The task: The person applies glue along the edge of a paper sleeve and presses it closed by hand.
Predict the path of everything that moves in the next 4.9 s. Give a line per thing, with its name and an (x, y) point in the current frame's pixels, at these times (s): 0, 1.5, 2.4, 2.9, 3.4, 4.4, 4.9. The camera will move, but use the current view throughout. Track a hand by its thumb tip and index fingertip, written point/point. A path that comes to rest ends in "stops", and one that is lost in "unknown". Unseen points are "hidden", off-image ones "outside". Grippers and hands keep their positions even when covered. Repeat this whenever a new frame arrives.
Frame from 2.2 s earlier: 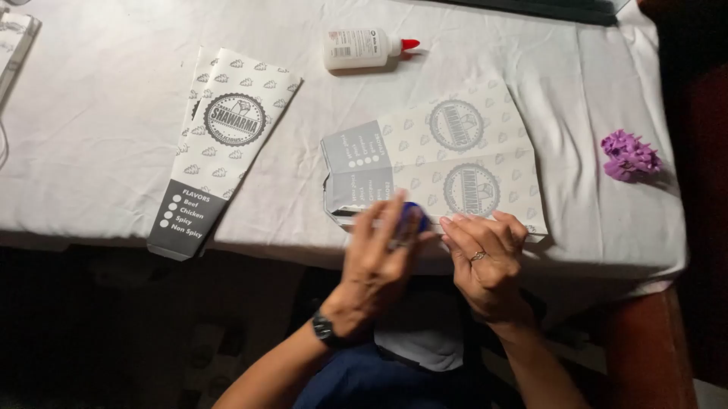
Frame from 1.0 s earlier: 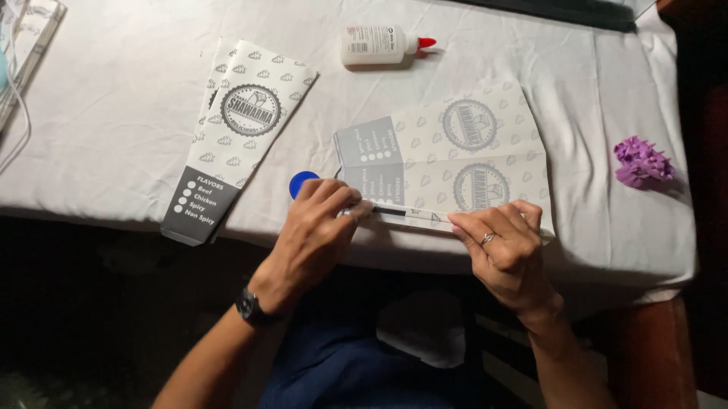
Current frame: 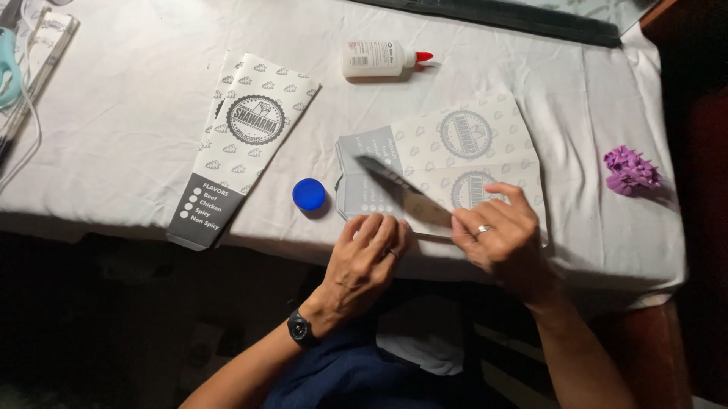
printed shawarma paper sleeve: (438, 199) (437, 173) (449, 184) (455, 185) (451, 184) stops
left hand: (402, 232)/(406, 225) (427, 236)/(409, 202) (383, 193)/(381, 202) (376, 193)/(374, 210) (374, 197)/(373, 212) (395, 208)/(394, 212) (396, 209)/(401, 215)
right hand: (449, 217)/(456, 217) (447, 196)/(450, 196) (453, 212)/(455, 216) (504, 226)/(501, 228) (500, 219)/(503, 218) (515, 228)/(514, 230) (516, 229)/(513, 230)

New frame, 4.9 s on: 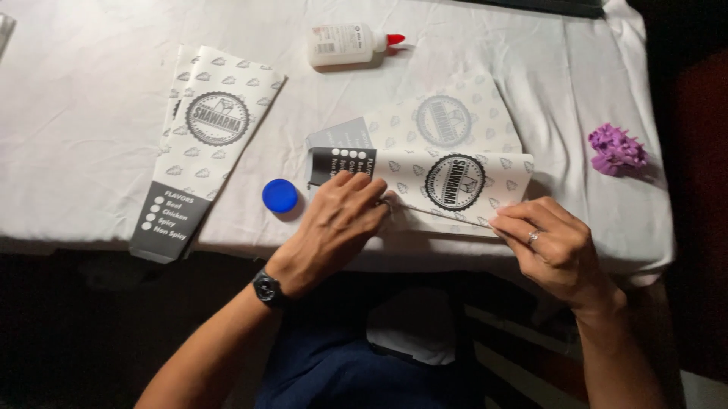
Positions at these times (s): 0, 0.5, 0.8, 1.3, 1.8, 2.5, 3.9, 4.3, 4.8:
small jar with blue lid: (280, 197) (280, 197) (280, 197) (268, 204) (364, 163) (473, 152) (569, 200) (576, 199) (561, 202)
left hand: (371, 207)/(377, 213) (391, 219)/(405, 196) (437, 245)/(421, 201) (416, 230)/(414, 218) (401, 235)/(423, 215) (412, 251)/(433, 206) (401, 227)/(427, 209) (395, 220)/(412, 216) (413, 235)/(419, 219)
right hand: (497, 221)/(493, 223) (495, 224)/(489, 221) (485, 242)/(484, 227) (257, 213)/(246, 197) (357, 178)/(342, 159) (462, 167)/(457, 149) (554, 204)/(562, 192) (501, 226)/(499, 223) (532, 209)/(533, 208)

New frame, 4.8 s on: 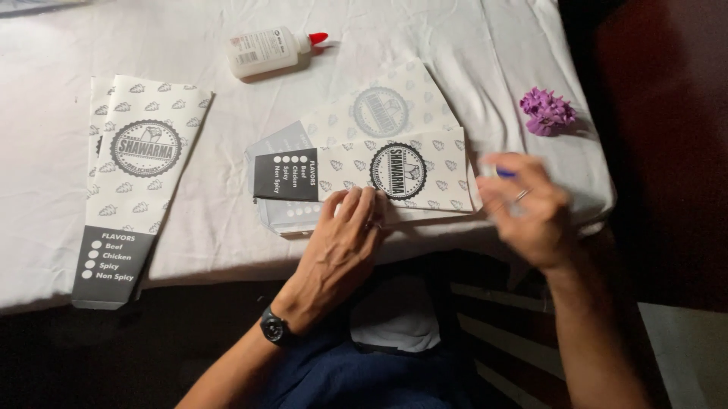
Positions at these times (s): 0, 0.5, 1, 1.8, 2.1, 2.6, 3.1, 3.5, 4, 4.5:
small jar with blue lid: (505, 173) (367, 148) (476, 135) (328, 158) (501, 147) (502, 143) stops
printed shawarma paper sleeve: (366, 174) (351, 176) (361, 177) (364, 184) (361, 188) (302, 157) (129, 157) stops
printed shawarma paper sleeve: (361, 127) (361, 127) (361, 127) (361, 127) (361, 127) (361, 127) (361, 127) (365, 155) stops
left hand: (375, 231)/(378, 214) (374, 228)/(401, 199) (372, 234)/(402, 203) (381, 244)/(399, 224) (376, 232)/(403, 205) (301, 153)/(313, 141) (200, 187)/(130, 167) (183, 188)/(139, 171) (179, 186)/(130, 163) (183, 176)/(104, 123)
right hand: (482, 184)/(482, 183) (356, 172)/(351, 150) (463, 150)/(460, 134) (316, 179)/(307, 162) (483, 148)/(488, 136) (480, 153)/(499, 128) (428, 213)/(430, 196) (422, 219)/(425, 206) stops

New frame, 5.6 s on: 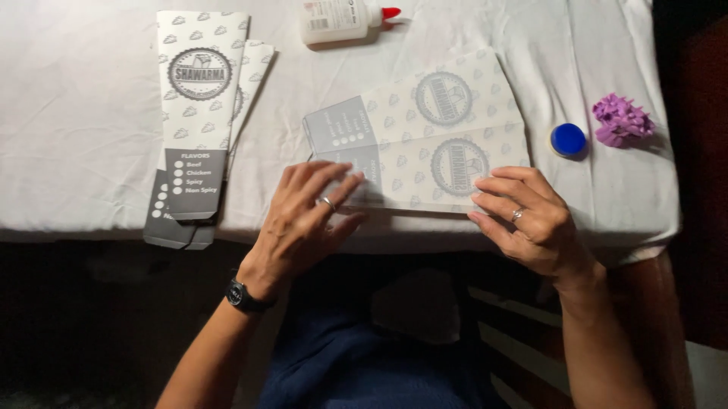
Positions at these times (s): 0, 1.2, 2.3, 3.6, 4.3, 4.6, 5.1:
printed shawarma paper sleeve: (419, 140) (430, 145) (434, 143) (435, 152) stops
left hand: (360, 208)/(361, 178) (344, 214)/(328, 177) (346, 204)/(324, 181) (376, 206)/(376, 202) (372, 196)/(369, 195) (375, 206)/(368, 200) (375, 205)/(369, 201)
right hand: (469, 212)/(473, 202) (476, 215)/(489, 190) (444, 206)/(444, 206) (446, 203)/(453, 207) (441, 209)/(446, 206) (443, 196)/(445, 200) (440, 210)/(445, 206)

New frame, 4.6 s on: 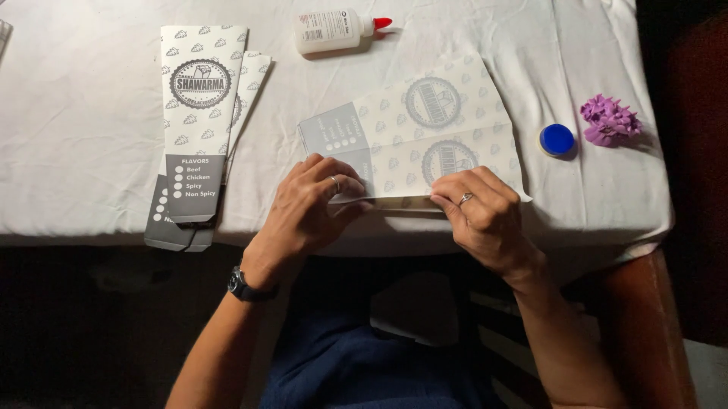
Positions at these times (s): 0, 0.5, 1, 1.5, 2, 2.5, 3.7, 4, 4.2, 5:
left hand: (365, 203)/(358, 197) (365, 202)/(359, 198) (360, 203)/(360, 200) (361, 193)/(358, 199) (352, 189)/(355, 195) (348, 188)/(353, 199) (329, 184)/(317, 193) (330, 183)/(319, 193) (330, 184)/(320, 192) (356, 218)/(372, 192)
right hand: (430, 192)/(433, 196) (428, 205)/(433, 202) (430, 201)/(430, 200) (432, 190)/(431, 192) (426, 196)/(431, 199) (379, 201)/(383, 195) (381, 188)/(381, 191) (382, 189)/(380, 186) (382, 191)/(379, 187) (430, 197)/(437, 196)

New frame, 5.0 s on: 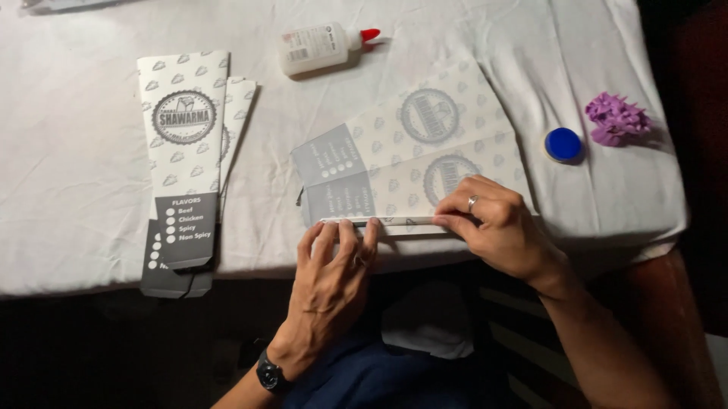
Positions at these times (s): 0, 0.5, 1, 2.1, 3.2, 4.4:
small jar with blue lid: (563, 145) (563, 145) (563, 145) (563, 145) (538, 213) (458, 229)
left hand: (359, 251)/(373, 223) (395, 289)/(402, 218) (391, 285)/(427, 217) (362, 248)/(427, 218) (378, 255)/(429, 215) (365, 252)/(418, 218)
right hand: (434, 220)/(441, 219) (434, 216)/(446, 213) (465, 218)/(473, 213) (487, 220)/(511, 203) (519, 227)/(528, 210) (443, 248)/(443, 233)

